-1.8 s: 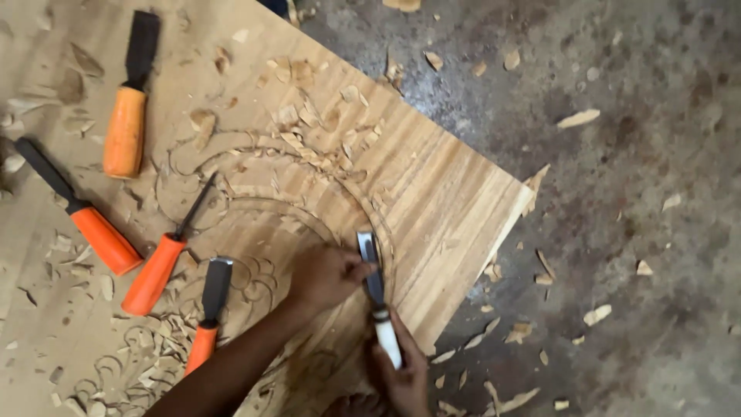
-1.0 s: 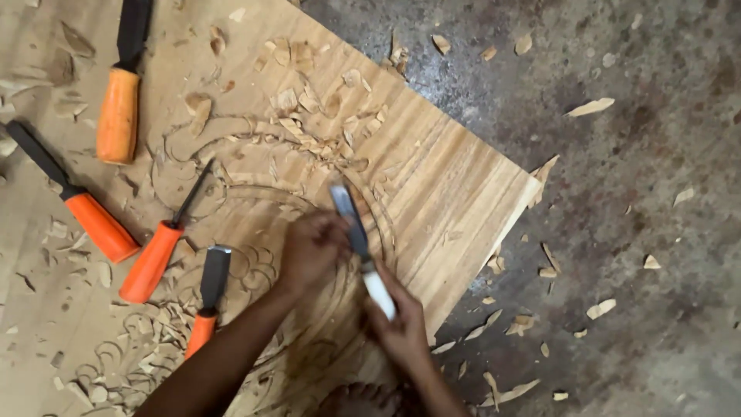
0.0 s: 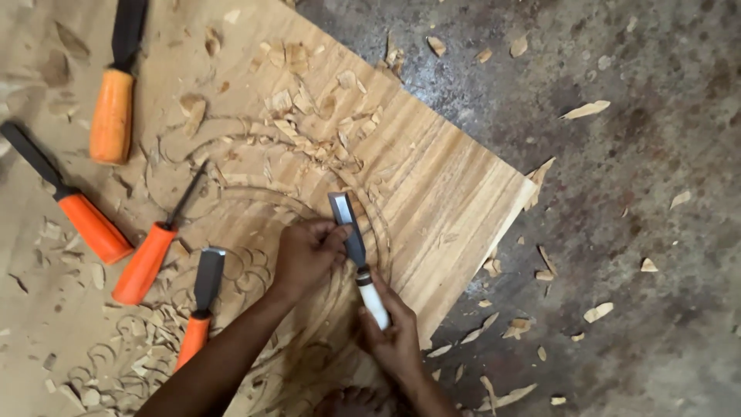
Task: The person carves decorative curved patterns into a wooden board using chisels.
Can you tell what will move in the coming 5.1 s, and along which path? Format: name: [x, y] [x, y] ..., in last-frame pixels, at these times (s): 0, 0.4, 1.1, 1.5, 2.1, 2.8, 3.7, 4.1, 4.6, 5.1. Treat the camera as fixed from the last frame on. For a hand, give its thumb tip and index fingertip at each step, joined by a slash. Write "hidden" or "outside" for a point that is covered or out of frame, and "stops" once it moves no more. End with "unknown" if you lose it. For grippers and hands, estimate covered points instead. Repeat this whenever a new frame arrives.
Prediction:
white-handled chisel: [360, 264] [276, 219] [370, 270] [325, 243] [431, 249] [415, 250] [405, 246] [410, 248] [416, 249] [419, 244]
narrow chisel with red-orange handle: [65, 193] [65, 193] [65, 193] [65, 193] [65, 193] [65, 193] [52, 243] [25, 288] outside outside
medium gouge with red-orange handle: [166, 227] [166, 227] [166, 227] [166, 227] [166, 227] [166, 227] [144, 253] [82, 298] outside outside
left hand: [348, 230]/[348, 245] [239, 181]/[253, 185] [358, 236]/[356, 246] [295, 214]/[306, 220] [339, 252]/[330, 208] [288, 240]/[262, 194] [160, 265]/[125, 251] [111, 298]/[73, 291] [295, 283]/[291, 244] [212, 224]/[217, 206]
right hand: [366, 309]/[374, 272] [305, 272]/[301, 223] [376, 316]/[386, 278] [347, 291]/[345, 251] [408, 293]/[438, 264] [396, 290]/[427, 262] [389, 286]/[417, 257] [391, 287]/[419, 261] [398, 288]/[426, 261] [400, 284]/[427, 256]

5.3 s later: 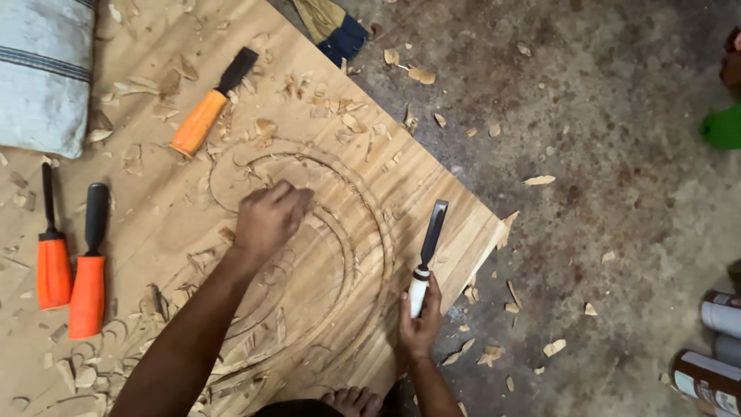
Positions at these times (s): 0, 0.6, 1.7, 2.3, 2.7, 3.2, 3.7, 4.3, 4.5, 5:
white-handled chisel: [425, 262] [425, 264] [403, 191] [385, 211] [378, 212] [342, 205] [378, 228] [326, 270] [328, 284] [394, 267]
wide chisel with yellow-orange handle: [215, 98] [178, 130] [134, 234] stops
left hand: [306, 202]/[308, 197] [177, 159]/[159, 125] [264, 397]/[243, 380] [264, 395]/[242, 373] [256, 405]/[231, 389] outside outside outside outside [391, 245]/[375, 261]
right hand: [405, 295]/[430, 275] [404, 296]/[429, 277] [391, 238]/[412, 209] [378, 249]/[397, 220] [374, 252]/[393, 222] [363, 242]/[358, 215] [382, 273]/[381, 246] [347, 310]/[343, 274] [348, 318]/[347, 282] [401, 305]/[403, 272]

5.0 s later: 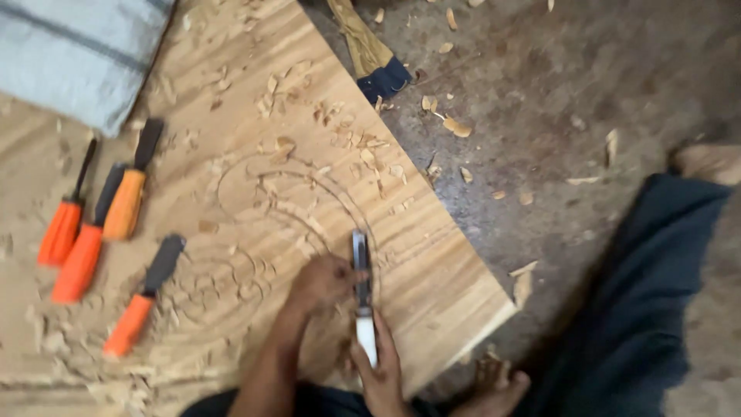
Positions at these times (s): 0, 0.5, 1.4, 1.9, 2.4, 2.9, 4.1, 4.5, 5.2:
white-handled chisel: [364, 301] [377, 304] [377, 291] [363, 298] [384, 319] [389, 321] [388, 314] [390, 321] [376, 323]
left hand: [366, 276]/[345, 287] [376, 264]/[364, 264] [370, 252]/[367, 253] [352, 250]/[352, 249] [378, 284]/[367, 285] [381, 284]/[373, 286] [380, 282]/[372, 285] [383, 286]/[374, 288] [373, 282]/[359, 285]
right hand: [356, 346]/[373, 310] [377, 357]/[390, 326] [381, 335]/[388, 304] [362, 348]/[370, 313] [385, 367]/[393, 336] [397, 373]/[403, 339] [396, 358]/[401, 326] [398, 366]/[403, 335] [376, 372]/[388, 337]

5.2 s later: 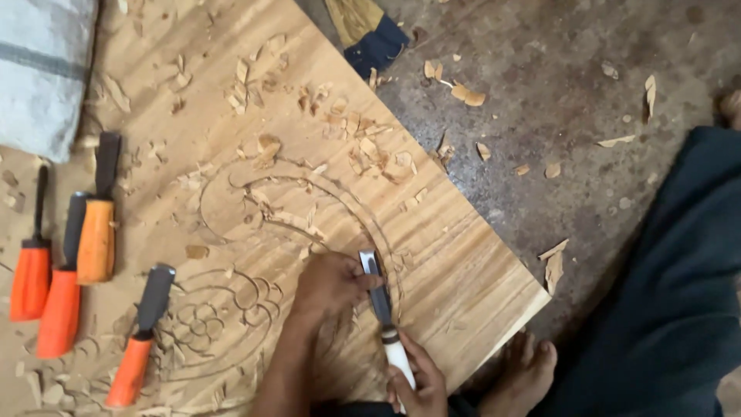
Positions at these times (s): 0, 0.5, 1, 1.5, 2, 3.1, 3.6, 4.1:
white-handled chisel: [387, 326] [386, 326] [371, 290] [390, 322] [389, 304] [390, 306] [385, 295] [387, 319]
left hand: [378, 289]/[364, 293] [372, 278]/[365, 283] [351, 259]/[350, 267] [376, 279]/[368, 283] [373, 259]/[367, 268] [373, 270]/[369, 272] [368, 256]/[366, 265] [370, 277]/[362, 282]
right hand: [391, 371]/[401, 331] [391, 363]/[399, 326] [377, 325]/[380, 290] [398, 360]/[404, 324] [398, 340]/[402, 306] [404, 348]/[405, 312] [398, 333]/[400, 296] [412, 385]/[414, 360]

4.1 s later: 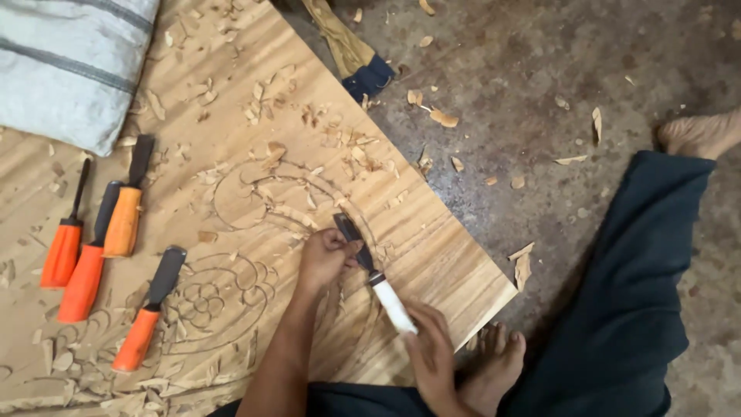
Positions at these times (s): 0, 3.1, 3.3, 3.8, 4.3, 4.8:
white-handled chisel: [374, 275] [340, 249] [366, 271] [373, 286] [384, 270] [379, 279]
left hand: [360, 242]/[352, 248] [322, 224]/[322, 221] [354, 235]/[356, 230] [365, 242]/[350, 250] [356, 234]/[352, 246] [351, 223]/[349, 235]
right hand: [396, 327]/[398, 304] [557, 361]/[557, 341] [370, 331]/[386, 291] [377, 308]/[382, 279] [403, 294]/[395, 274] [408, 303]/[392, 283]

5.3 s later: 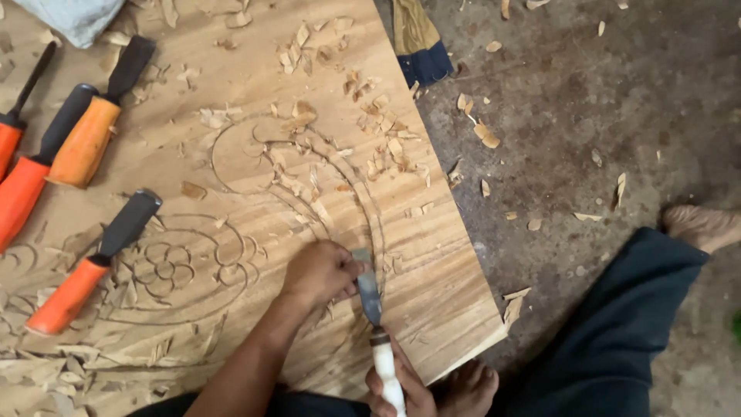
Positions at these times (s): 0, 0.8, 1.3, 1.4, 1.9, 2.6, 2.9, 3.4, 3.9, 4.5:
white-handled chisel: [377, 332] [319, 258] [377, 330] [379, 337] [371, 319] [375, 316] [376, 325] [369, 317] [371, 309] [357, 305]
left hand: [366, 271]/[358, 283] [296, 204]/[301, 215] [367, 271]/[363, 280] [367, 274]/[361, 283] [356, 254]/[355, 264] [360, 252]/[357, 264] [361, 260]/[359, 272] [350, 256]/[350, 266] [352, 247]/[350, 257] [338, 244]/[339, 253]
right hand: [400, 369]/[386, 335] [350, 297]/[336, 266] [397, 368]/[381, 338] [399, 371]/[381, 339] [394, 344]/[376, 317] [398, 346]/[381, 321] [400, 357]/[382, 329] [391, 348]/[372, 320] [395, 340]/[377, 315] [380, 329]/[367, 302]

